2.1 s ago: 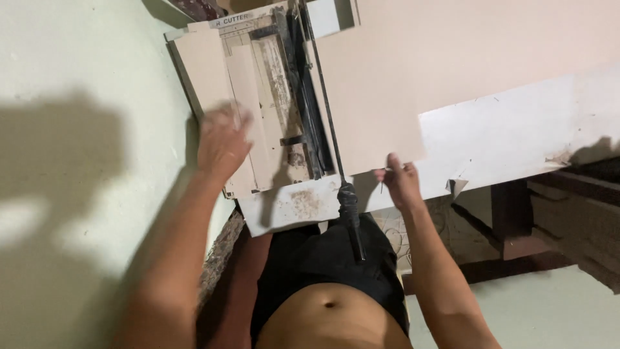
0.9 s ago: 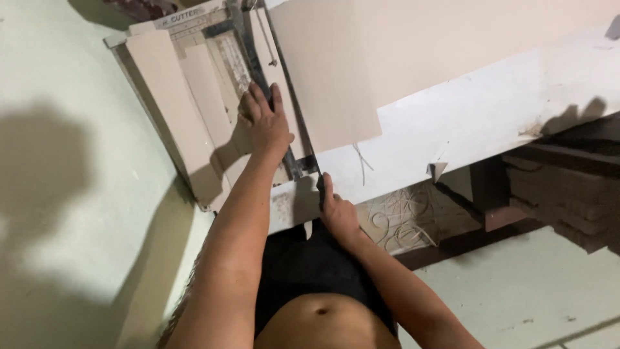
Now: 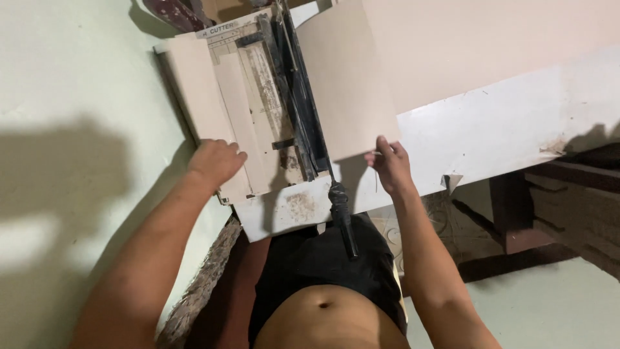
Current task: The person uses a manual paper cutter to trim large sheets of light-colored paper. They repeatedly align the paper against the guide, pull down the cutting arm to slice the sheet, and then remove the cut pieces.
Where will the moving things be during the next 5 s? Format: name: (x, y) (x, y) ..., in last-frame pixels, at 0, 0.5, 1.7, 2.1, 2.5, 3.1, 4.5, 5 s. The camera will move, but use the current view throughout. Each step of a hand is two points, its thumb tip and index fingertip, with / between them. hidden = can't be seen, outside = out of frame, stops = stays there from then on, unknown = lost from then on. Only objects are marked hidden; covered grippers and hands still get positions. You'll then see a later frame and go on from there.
small beige paper sheet: (349, 82) (327, 88) (332, 83) (332, 83) (335, 105) (321, 91) (331, 89) (310, 92)
beige paper strip: hidden hidden (302, 87) (263, 103) (212, 105) (214, 110) hidden hidden
beige paper strip: hidden hidden hidden hidden hidden hidden (200, 101) (196, 114)
left hand: (224, 161)/(231, 165) (266, 142)/(273, 130) (306, 136)/(297, 94) (293, 166)/(295, 166) (246, 150)/(255, 147) (308, 142)/(292, 96) (237, 162)/(246, 164) (280, 143)/(285, 120)
right hand: (379, 138)/(379, 146) (351, 147)/(347, 153) (333, 208)/(341, 173) (363, 154)/(380, 133) (365, 153)/(372, 133) (351, 151)/(354, 130) (350, 136)/(359, 126) (335, 144)/(338, 127)

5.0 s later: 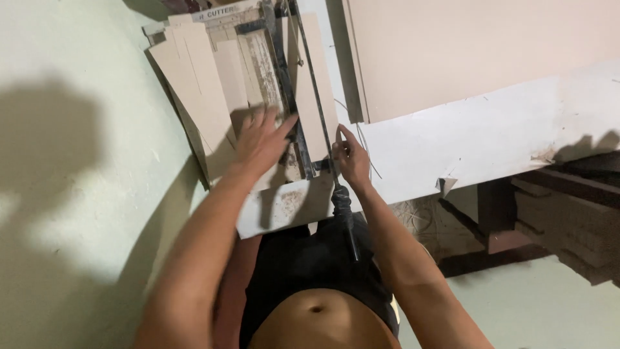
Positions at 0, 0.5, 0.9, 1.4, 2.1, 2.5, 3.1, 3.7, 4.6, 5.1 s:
black paper cutter arm: (325, 134) (325, 134) (318, 112) (326, 133) (326, 133) (326, 133) (326, 133) (322, 120) (325, 126) (325, 126)
small beige paper sheet: (314, 89) (320, 83) (320, 83) (320, 83) (321, 84) (309, 92) (309, 90) (309, 90) (273, 169) (161, 126)
beige paper strip: hidden hidden hidden (296, 104) (186, 102) hidden hidden hidden hidden hidden
left hand: (282, 142)/(288, 118) (309, 139)/(297, 89) (307, 138)/(298, 88) (311, 166)/(311, 168) (241, 118)/(179, 104) (236, 119)/(200, 90) (307, 138)/(298, 86) (307, 138)/(298, 88) (286, 198)/(288, 193) (132, 109)/(114, 92)
right hand: (336, 145)/(340, 127) (344, 153)/(351, 136) (333, 198)/(339, 175) (355, 157)/(355, 155) (335, 127)/(344, 117) (332, 142)/(328, 124) (339, 140)/(330, 132) (332, 207)/(344, 179) (357, 245)/(361, 201) (429, 243)/(441, 219)

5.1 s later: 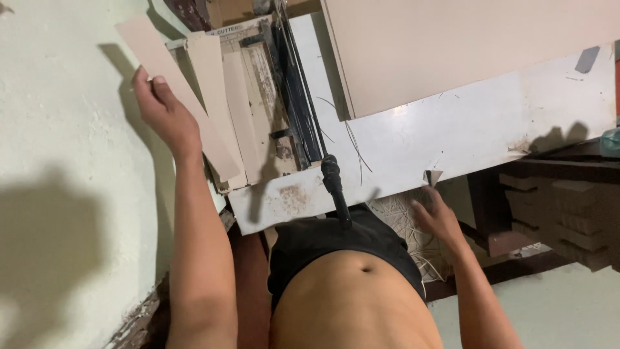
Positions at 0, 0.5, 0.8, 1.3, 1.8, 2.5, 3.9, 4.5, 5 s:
small beige paper sheet: (178, 97) (211, 93) hidden hidden hidden hidden hidden hidden hidden
large beige paper sheet: (460, 44) (460, 44) (460, 44) (460, 44) (460, 44) (461, 45) (477, 37) (484, 32) (487, 24)
left hand: (157, 80)/(145, 67) (247, 101)/(189, 93) (234, 81)/(189, 79) (236, 136)/(199, 128) (245, 149)/(200, 137) (370, 98)/(346, 82) (359, 75)/(353, 77) (377, 71)/(366, 74) (383, 65)/(383, 71)
right hand: (410, 205)/(421, 188) (421, 253)/(428, 248) (423, 243)/(430, 235) (409, 246)/(421, 242) (396, 194)/(401, 185) (410, 80)/(411, 100) (423, 89)/(432, 93) (424, 91)/(418, 103) (440, 82)/(438, 93)

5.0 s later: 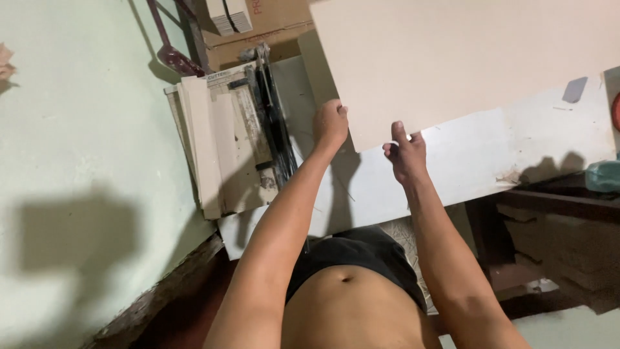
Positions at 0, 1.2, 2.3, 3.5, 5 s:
black paper cutter arm: (284, 136) (284, 136) (293, 148) (286, 151) (286, 151)
large beige paper sheet: (465, 58) (462, 91) (462, 91) (457, 95) (404, 110)
stack of beige paper strips: (199, 145) (199, 145) (203, 140) (191, 144) (188, 134)
left hand: (341, 108)/(343, 112) (251, 219)/(252, 215) (216, 178)/(195, 176) (216, 185)/(183, 170) (265, 163)/(261, 149)
right hand: (398, 120)/(399, 129) (363, 196)/(369, 192) (304, 191)/(307, 185) (393, 161)/(405, 174) (335, 185)/(339, 187)

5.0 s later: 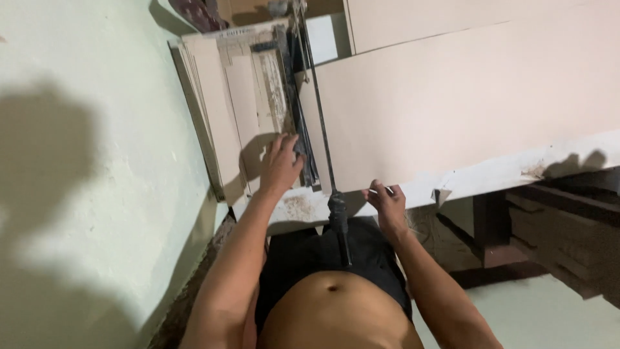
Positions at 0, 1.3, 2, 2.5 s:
large beige paper sheet: (460, 102) (443, 90) (443, 90) (453, 100)
beige paper strip: hidden hidden (301, 116) (250, 104)
left hand: (304, 154)/(297, 136) (308, 144)/(302, 97) (320, 172)/(318, 174) (277, 154)/(278, 145)
right hand: (374, 180)/(376, 181) (321, 214)/(338, 187) (361, 183)/(356, 179) (392, 163)/(395, 166)

